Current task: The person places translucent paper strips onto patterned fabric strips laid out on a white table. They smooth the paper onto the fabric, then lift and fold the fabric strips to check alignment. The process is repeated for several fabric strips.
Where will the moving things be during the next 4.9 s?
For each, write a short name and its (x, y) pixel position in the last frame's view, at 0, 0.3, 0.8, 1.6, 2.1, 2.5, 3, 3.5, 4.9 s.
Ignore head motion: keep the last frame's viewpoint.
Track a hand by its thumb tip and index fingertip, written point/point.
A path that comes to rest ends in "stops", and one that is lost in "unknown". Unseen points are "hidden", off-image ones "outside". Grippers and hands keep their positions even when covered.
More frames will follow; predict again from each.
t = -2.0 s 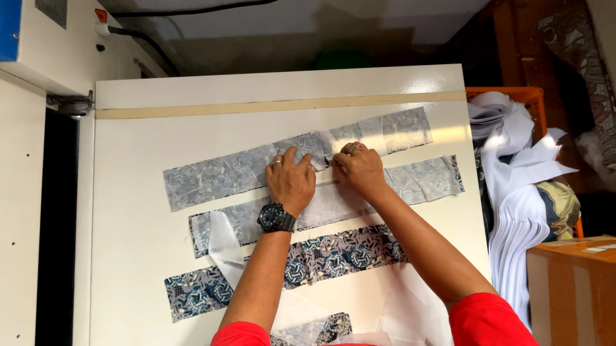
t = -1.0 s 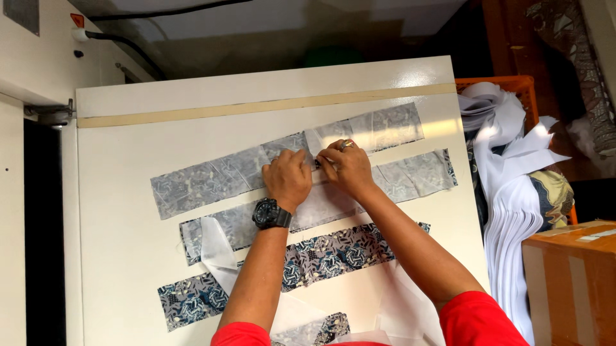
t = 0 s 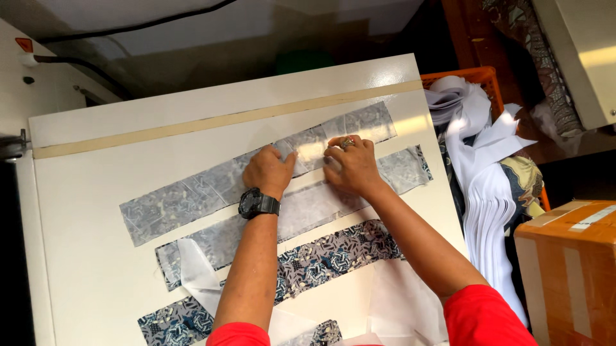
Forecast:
translucent white paper strip: (335, 136) (336, 136) (339, 156) stops
translucent white paper strip: (212, 300) (212, 300) (212, 300) outside outside outside outside outside outside
left hand: (293, 155)/(278, 157) (293, 157)/(280, 157) (206, 288)/(189, 284) (250, 339)/(234, 338) outside outside outside outside outside
right hand: (327, 166)/(328, 155) (332, 159)/(330, 154) (409, 201)/(414, 196) (366, 307)/(372, 290) outside outside outside (383, 345)/(378, 342) outside

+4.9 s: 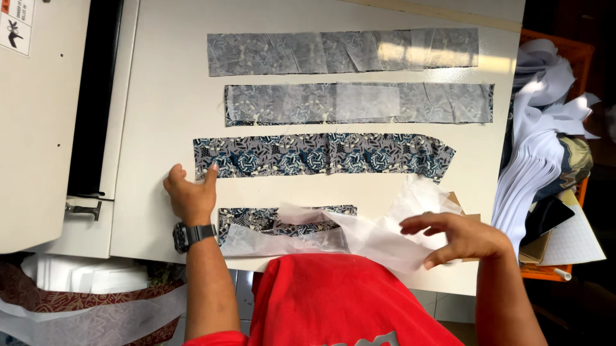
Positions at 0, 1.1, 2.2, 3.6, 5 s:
translucent white paper strip: (358, 233) (358, 233) (358, 233) (358, 233) (282, 162)
blue-gray patterned fabric strip: (327, 154) (351, 200) (361, 218) (345, 161) (343, 147)
left hand: (214, 168)/(182, 167) (174, 257)/(162, 240) (161, 278)/(166, 293) (214, 164)/(210, 166) (196, 181)/(191, 177)
right hand: (423, 256)/(405, 222) (509, 173)/(517, 169) (513, 186)/(522, 192) (468, 158)/(467, 162) (371, 169)/(364, 173)

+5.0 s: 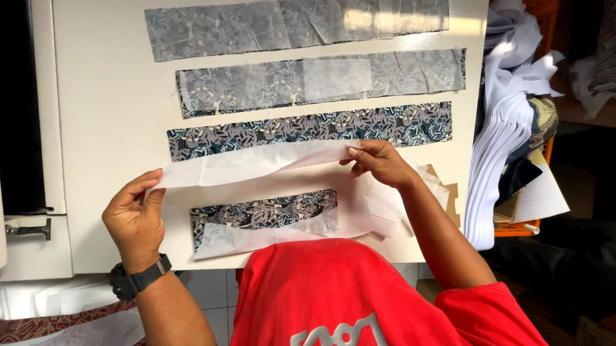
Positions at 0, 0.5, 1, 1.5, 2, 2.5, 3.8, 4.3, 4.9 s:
translucent white paper strip: (258, 161) (264, 151) (274, 171) (264, 150) (268, 142) (280, 138) (389, 116) stops
translucent white paper strip: (390, 202) (390, 202) (390, 202) (390, 202) (390, 202) (390, 202) (427, 183) (554, 175) (447, 151)
left hand: (164, 187)/(158, 181) (195, 164)/(180, 155) (190, 188)/(184, 174) (183, 150)/(181, 153) (188, 156)/(174, 153) (189, 156)/(176, 154) (374, 193)/(370, 160) (390, 177)/(393, 176) (268, 131)/(277, 126)
right hand: (354, 152)/(347, 156) (338, 146)/(339, 141) (364, 142)/(360, 125) (353, 139)/(356, 144) (348, 131)/(352, 136) (346, 129)/(361, 117) (422, 176)/(426, 173) (561, 174)/(583, 173) (452, 172)/(464, 161)

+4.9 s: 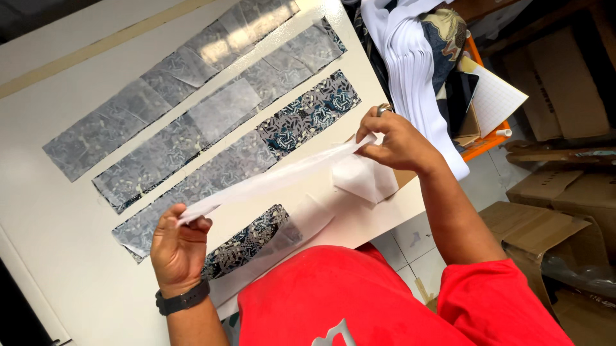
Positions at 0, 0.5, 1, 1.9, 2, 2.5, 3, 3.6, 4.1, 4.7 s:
translucent white paper strip: (274, 180) (235, 216) (214, 247) (214, 247) (214, 247) (214, 247) (214, 247) (214, 247) (226, 221) (228, 265)
translucent white paper strip: (364, 179) (360, 177) (365, 168) (277, 158) (272, 166) (279, 137) (279, 134) (279, 134) (288, 146) (288, 146)
left hand: (171, 223)/(180, 213) (196, 287)/(190, 306) (197, 296)/(158, 267) (217, 211)/(220, 209) (209, 202)/(212, 202) (213, 171)/(205, 174) (219, 174)/(205, 168) (220, 176)/(203, 169) (218, 231)/(193, 227) (221, 280)/(206, 281)
right hand: (355, 158)/(359, 142) (349, 155)/(353, 140) (361, 167)/(352, 138) (352, 131)/(349, 98) (349, 126)/(350, 112) (338, 97)/(349, 97) (342, 90)/(351, 85) (347, 91)/(355, 83) (286, 191)/(296, 177) (320, 199)/(326, 196)

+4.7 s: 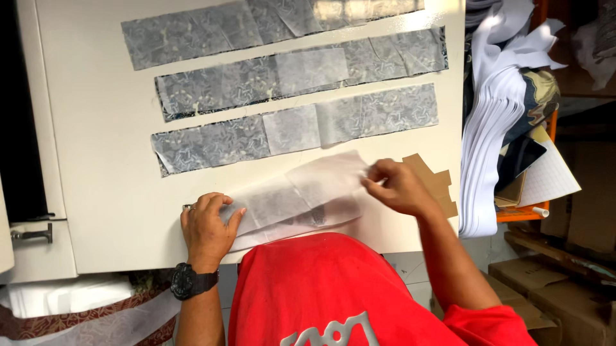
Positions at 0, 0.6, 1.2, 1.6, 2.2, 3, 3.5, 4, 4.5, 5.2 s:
translucent white paper strip: (284, 195) (371, 216) (457, 249) stops
blue-gray patterned fabric strip: (274, 211) (265, 212) (217, 209) (220, 262) (292, 239) (287, 236) (319, 212) (291, 213) (301, 218) (296, 217)
left hand: (241, 211)/(227, 204) (201, 225)/(194, 228) (163, 243)/(160, 239) (135, 333)/(123, 327) (300, 296)/(285, 257) (272, 268)/(293, 257) (240, 261)/(240, 274) (116, 277)/(126, 269) (151, 242)/(160, 249) (189, 230)/(173, 233)
right hand: (369, 183)/(375, 183) (409, 195)/(418, 184) (349, 234)/(349, 229) (279, 237)/(265, 209) (284, 276)/(278, 253) (291, 258)/(283, 251) (419, 192)/(409, 194) (473, 176)/(466, 186) (448, 188)/(446, 189) (429, 196)/(425, 207)

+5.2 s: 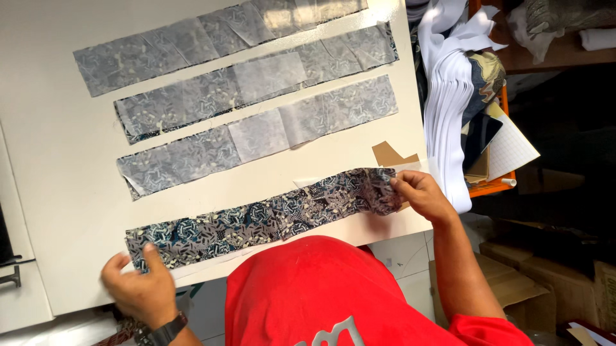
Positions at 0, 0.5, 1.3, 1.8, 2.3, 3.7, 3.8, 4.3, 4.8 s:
blue-gray patterned fabric strip: (269, 219) (264, 231) (261, 228) (264, 223) (269, 223) (185, 250) stops
blue and cream patterned fabric strip: hidden (315, 236) (303, 233) (302, 226) (300, 216) (242, 242) (226, 253) (245, 262) (232, 249)
left hand: (158, 246)/(140, 251) (314, 219)/(313, 228) (293, 215)/(301, 223) (284, 216)/(300, 217) (264, 216)/(279, 219) (62, 329)/(101, 328) outside outside outside
right hand: (392, 180)/(391, 191) (319, 212)/(315, 219) (301, 230)/(309, 219) (315, 219)/(322, 221) (385, 202)/(386, 193) (358, 193)/(360, 196) (362, 193)/(365, 196) (395, 179)/(393, 170) (410, 175)/(400, 169)

